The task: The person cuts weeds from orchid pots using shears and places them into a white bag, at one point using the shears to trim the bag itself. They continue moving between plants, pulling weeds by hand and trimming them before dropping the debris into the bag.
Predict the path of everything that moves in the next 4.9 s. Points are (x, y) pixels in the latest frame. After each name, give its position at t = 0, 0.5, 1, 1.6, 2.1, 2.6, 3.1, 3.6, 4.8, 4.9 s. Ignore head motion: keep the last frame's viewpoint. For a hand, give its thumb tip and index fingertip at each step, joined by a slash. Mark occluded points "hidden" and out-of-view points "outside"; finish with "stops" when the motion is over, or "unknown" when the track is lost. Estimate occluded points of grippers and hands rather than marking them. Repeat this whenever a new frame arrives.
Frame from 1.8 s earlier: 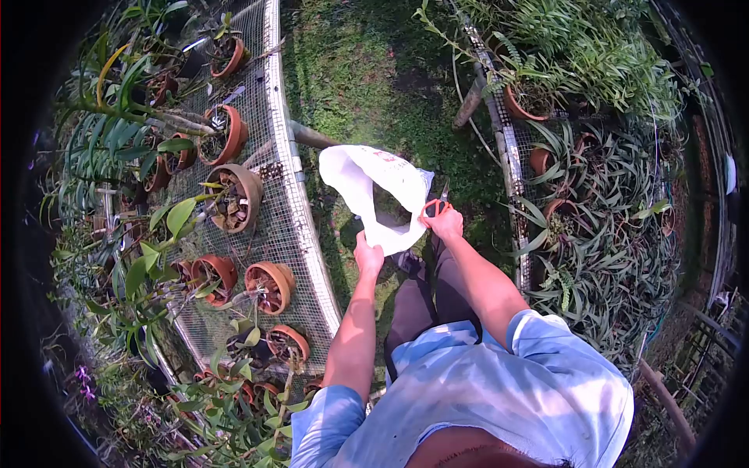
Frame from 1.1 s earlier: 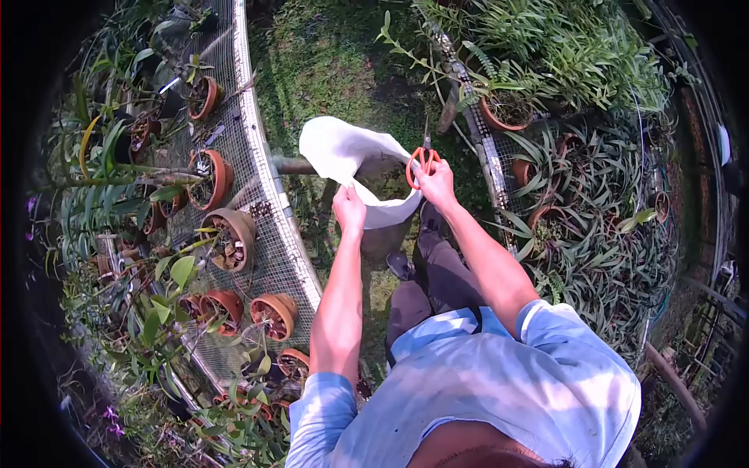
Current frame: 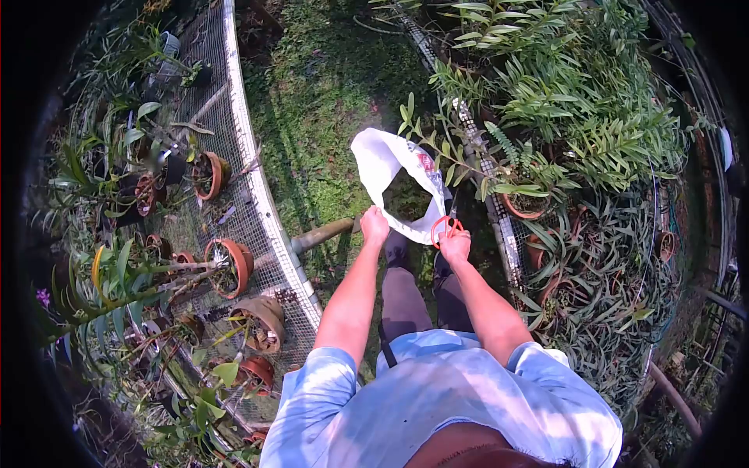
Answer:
white plastic bag: (400, 181) (408, 179) (416, 189) (445, 167) stops
orange-handled shears: (449, 226) (471, 251) (504, 293) (514, 281) (505, 281) (506, 283) (507, 281) (515, 255) (525, 191) (523, 187)
green fern fronds: (503, 143) (503, 143) (503, 143) (503, 143) (511, 134) (526, 146) (523, 143) (513, 142) stops
left hand: (379, 208)/(378, 209) (403, 223)/(402, 218) (460, 221)/(456, 206) (511, 158)/(498, 148) (516, 145)/(511, 148) (523, 153)/(516, 154) (521, 170)/(512, 157) (513, 160)/(499, 154) stops
right hand: (441, 231)/(446, 233) (462, 265)/(465, 266) (492, 302)/(495, 283) (495, 285)/(502, 277) (490, 285)/(495, 280) (490, 287)/(495, 283) (490, 285)/(493, 282) (488, 259)/(496, 257) (552, 195)/(510, 193) (547, 189)/(506, 189)

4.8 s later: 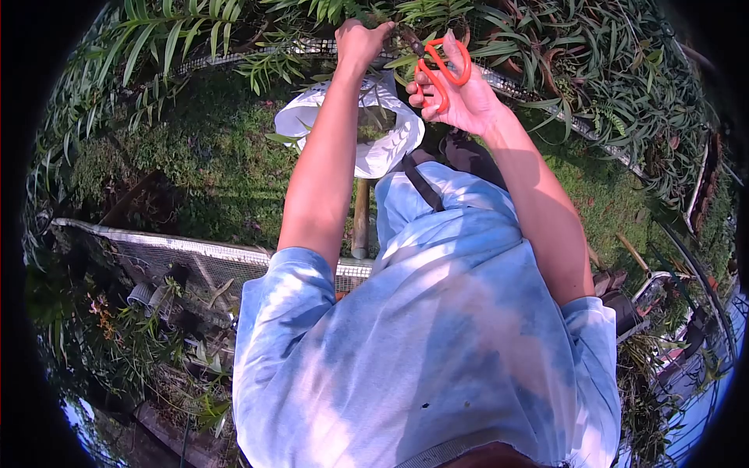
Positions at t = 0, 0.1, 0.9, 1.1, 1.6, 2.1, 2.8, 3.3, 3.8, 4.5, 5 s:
orange-handled shears: (431, 63) (425, 62) (422, 53) (418, 57) (423, 75) (486, 119) (464, 107) (433, 79) (419, 54) (417, 59) (473, 152)
green fern fronds: (370, 19) (370, 18) (368, 15) (370, 14) (357, 13) outside (387, 1) (367, 12) (358, 19) (361, 15) (346, 133)
left hand: (393, 24)/(374, 40) (391, 25)/(376, 38) (392, 27)/(394, 25) (395, 28)/(396, 26) (377, 20)/(387, 16) (417, 21)/(400, 21) (416, 28)/(404, 21) (391, 22)/(383, 27) (392, 26)/(387, 32) (384, 23)/(375, 33) (374, 155)/(369, 152)
right hand: (456, 36)/(423, 80) (446, 35)/(416, 80) (435, 27)/(414, 70) (419, 35)/(413, 69) (424, 67)/(418, 93) (512, 136)/(474, 132) (474, 122)/(447, 122) (460, 55)/(426, 99) (438, 25)/(411, 71) (422, 52)/(415, 72) (493, 193)/(479, 167)

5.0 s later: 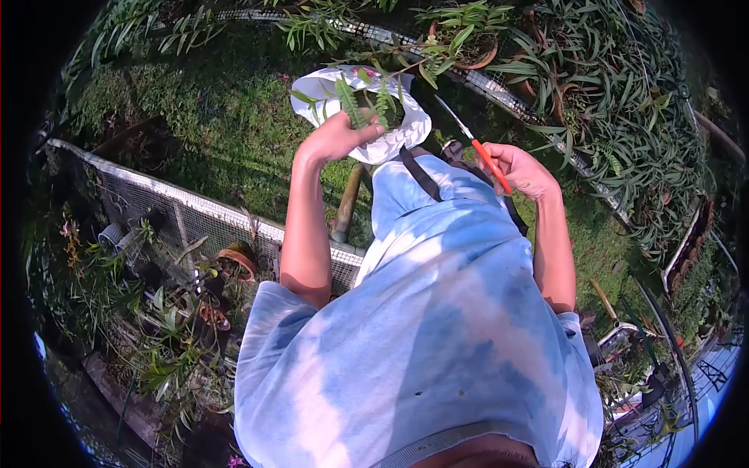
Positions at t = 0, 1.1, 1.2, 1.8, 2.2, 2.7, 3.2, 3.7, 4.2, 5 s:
orange-handled shears: (477, 149) (495, 144) (495, 145) (476, 136) (467, 117) (469, 104) (465, 99) (460, 95) (454, 85) (452, 80)
left hand: (385, 130)/(379, 129) (435, 79)/(420, 65) (438, 71)/(424, 58) (441, 52)/(417, 41) (440, 53)/(424, 52) (436, 50)/(426, 42) (431, 41)/(424, 29) (403, 42)/(406, 31) (420, 36)/(415, 33) (430, 42)/(422, 39)
right hand: (490, 190)/(481, 163) (481, 163)/(488, 153) (480, 165)/(490, 158) (464, 153)/(481, 152) (454, 129)/(471, 132) (457, 111)/(465, 119) (454, 102)/(454, 104) (459, 92)/(449, 97) (458, 81)/(443, 92) (457, 69)/(441, 82)

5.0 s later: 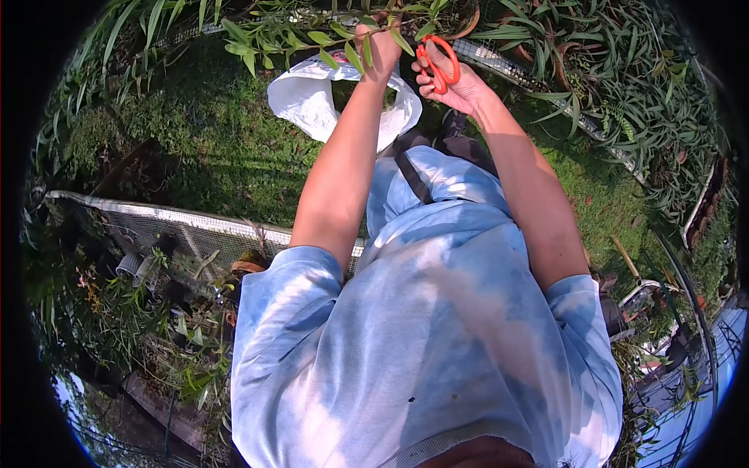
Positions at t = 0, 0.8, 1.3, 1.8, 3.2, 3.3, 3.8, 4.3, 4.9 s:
orange-handled shears: (432, 58) (452, 115) (476, 122) (464, 123) (552, 161) (556, 158) (564, 189) (566, 181) (542, 131)
small leafy weed clump: (390, 21) (378, 100) (365, 101) hidden hidden hidden hidden hidden hidden
thin weed sprig: hidden hidden hidden hidden hidden hidden hidden (580, 59) (402, 85)
left hand: (401, 18)/(391, 16) (383, 96)/(376, 95) (371, 108)/(359, 102) (366, 109)/(367, 111) (532, 133)/(524, 119) (554, 119)/(555, 97) (553, 65)/(552, 58) (585, 57)/(582, 49) (405, 98)/(402, 90)
right hand: (435, 46)/(420, 63) (447, 124)/(456, 129) (472, 129)/(481, 136) (458, 134)/(470, 138) (537, 162)/(535, 164) (540, 156)/(538, 159) (552, 182)/(546, 183) (555, 176)/(549, 176) (524, 142)/(528, 141)

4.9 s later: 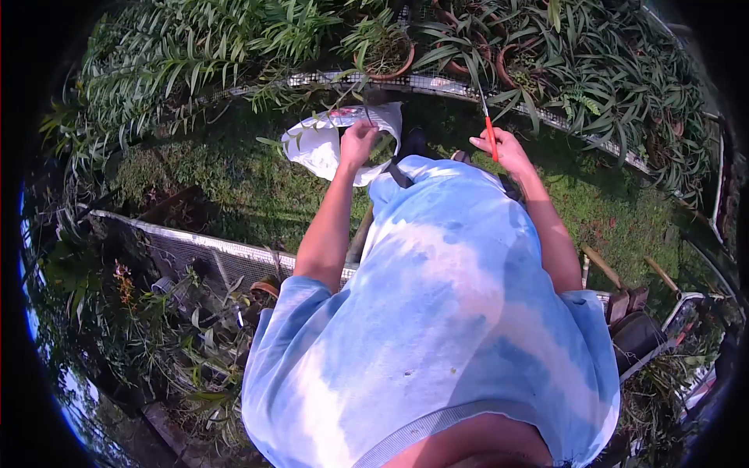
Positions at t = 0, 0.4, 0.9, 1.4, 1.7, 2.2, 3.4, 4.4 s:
orange-handled shears: (489, 126) (467, 125) (524, 133) (549, 166) (566, 175) (567, 173) (558, 183) (557, 176)
thin weed sprig: (372, 121) (379, 146) hidden hidden hidden hidden hidden hidden
left hand: (375, 130)/(374, 125) (374, 155)/(365, 146) (473, 107)/(468, 110) (534, 92)/(534, 81) (533, 77)/(534, 70) (537, 72)/(529, 65) (535, 76)/(529, 66) (557, 102)/(555, 98)
right hand: (472, 139)/(482, 141) (455, 140)/(468, 139) (506, 132)/(510, 133) (536, 165)/(537, 165) (554, 177)/(554, 177) (557, 177)/(557, 178) (547, 186)/(551, 191) (547, 179)/(548, 180)

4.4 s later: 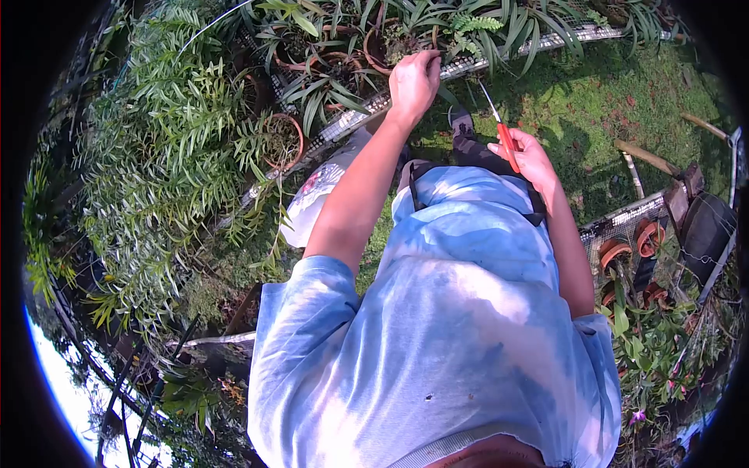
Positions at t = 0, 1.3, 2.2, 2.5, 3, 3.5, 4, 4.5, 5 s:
orange-handled shears: (503, 133) (427, 147) (420, 154) (421, 155) (424, 148) (417, 149) (413, 142) (403, 121) (395, 118)
left hand: (438, 60)/(435, 56) (356, 64)/(358, 50) (363, 64)/(362, 54) (350, 51)/(345, 53) (357, 47)/(358, 42) (376, 65)/(370, 56) (333, 51)/(326, 51) (349, 64)/(342, 58) (337, 54)/(333, 51)
right hand: (491, 147)/(498, 142) (412, 159)/(418, 150) (405, 165)/(413, 157) (405, 165)/(414, 159) (409, 160)/(416, 153) (403, 162)/(408, 152) (398, 157)/(405, 146) (389, 136)/(394, 125) (379, 133)/(388, 122)

